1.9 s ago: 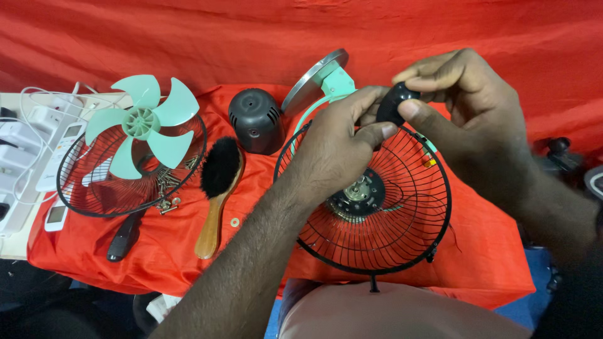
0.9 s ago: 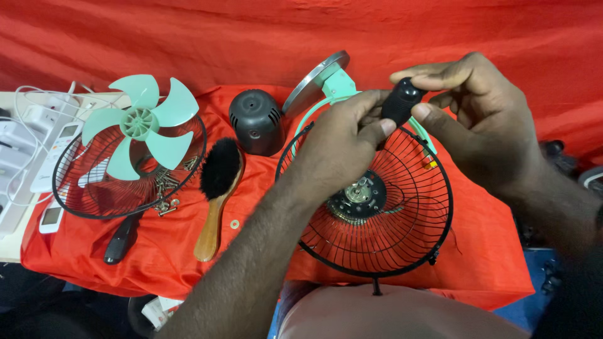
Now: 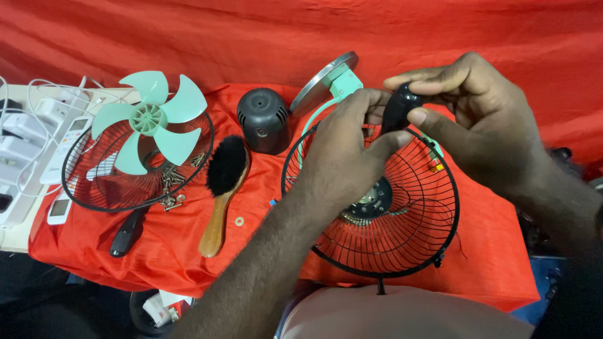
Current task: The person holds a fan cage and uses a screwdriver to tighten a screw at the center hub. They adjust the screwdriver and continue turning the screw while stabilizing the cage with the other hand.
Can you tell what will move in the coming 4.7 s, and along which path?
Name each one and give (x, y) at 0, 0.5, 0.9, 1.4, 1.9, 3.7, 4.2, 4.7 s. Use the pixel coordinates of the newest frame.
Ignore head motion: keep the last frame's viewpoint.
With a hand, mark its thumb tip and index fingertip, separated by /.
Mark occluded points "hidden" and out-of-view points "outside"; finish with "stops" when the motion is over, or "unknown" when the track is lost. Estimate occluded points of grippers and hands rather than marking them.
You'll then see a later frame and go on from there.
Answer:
black-handled screwdriver: (396, 117) (400, 122) (397, 117) (399, 123) (405, 114) hidden (516, 280) (485, 258)
left hand: (412, 132)/(397, 102) (406, 130)/(407, 118) (418, 130)/(397, 103) (405, 132)/(412, 113) (407, 131)/(396, 118) (354, 195)/(340, 162) (305, 184)/(309, 182) (305, 189)/(308, 182)
right hand: (416, 116)/(421, 96) (403, 123)/(431, 103) (421, 111)/(420, 91) (404, 122)/(429, 105) (425, 113)/(428, 88) unknown

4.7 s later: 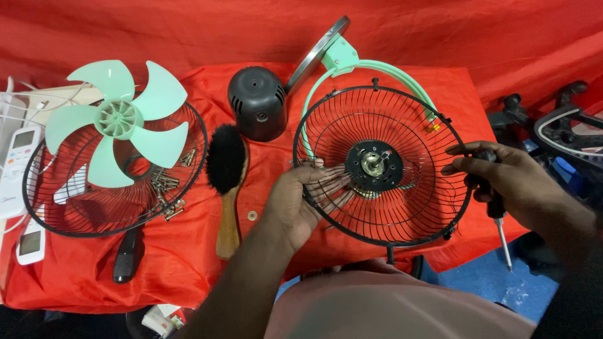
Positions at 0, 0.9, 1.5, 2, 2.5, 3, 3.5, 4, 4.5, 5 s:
black-handled screwdriver: (495, 203) (494, 191) (553, 181) (484, 158) (449, 150) (455, 152) (445, 154) (448, 156) (472, 165) (493, 179)
thin silver screw: hidden hidden hidden (285, 199) (281, 193) (277, 185) (324, 146) (382, 143) (405, 142) (428, 149)
left hand: (319, 171)/(321, 162) (323, 172)/(324, 165) (315, 163)/(320, 164) (257, 193)/(256, 191) (285, 199)/(275, 197) (274, 189)/(270, 193) (317, 158)/(320, 153) (369, 148)/(371, 149) (389, 149)/(389, 155) (417, 152)/(412, 156)
right hand: (461, 161)/(452, 161) (462, 152)/(457, 147) (506, 124)/(508, 118) (426, 122)/(434, 118) (396, 146)/(407, 138) (399, 146)/(411, 138) (381, 134)/(389, 139) (393, 140)/(399, 142) (419, 131)/(417, 144) (440, 137)/(442, 160)

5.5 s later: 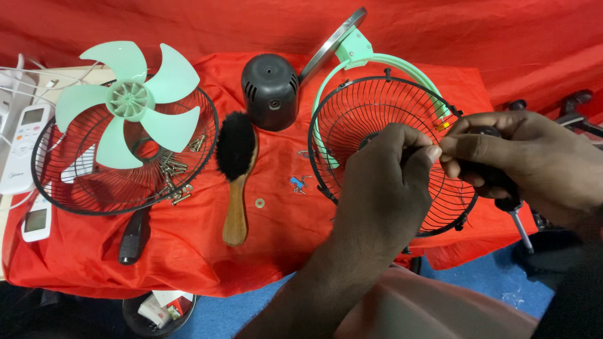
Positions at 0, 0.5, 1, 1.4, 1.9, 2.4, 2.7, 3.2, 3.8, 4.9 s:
black-handled screwdriver: (499, 184) (498, 186) (502, 191) (514, 197) (485, 169) (482, 170) (472, 168) (494, 185) (498, 212) (497, 210)
thin silver screw: (440, 147) (440, 149) (455, 152) (445, 154) (441, 170) (435, 174) (421, 166) (433, 165) hidden hidden
left hand: (434, 147)/(425, 154) (436, 147)/(429, 157) (441, 154)/(433, 163) (348, 122)/(340, 143) (282, 184)/(268, 182) (302, 125)/(296, 129) (421, 166)/(419, 164) (352, 130)/(328, 103) (319, 140)/(330, 148) (322, 143)/(331, 147)
right hand: (446, 144)/(446, 159) (447, 150)/(444, 159) (454, 163)/(456, 164) (464, 159)/(462, 167) (450, 172)/(461, 176) (449, 181)/(456, 179) (432, 177)/(437, 176) (452, 164)/(458, 171) (474, 163)/(469, 170) (471, 162)/(471, 167)

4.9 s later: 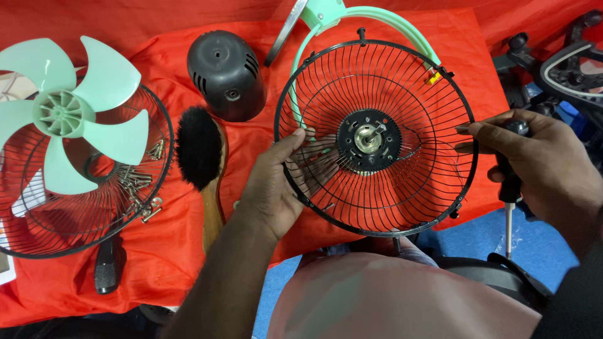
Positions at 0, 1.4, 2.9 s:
left hand: (298, 133)/(309, 135) (292, 130)/(310, 137) (287, 134)/(297, 145)

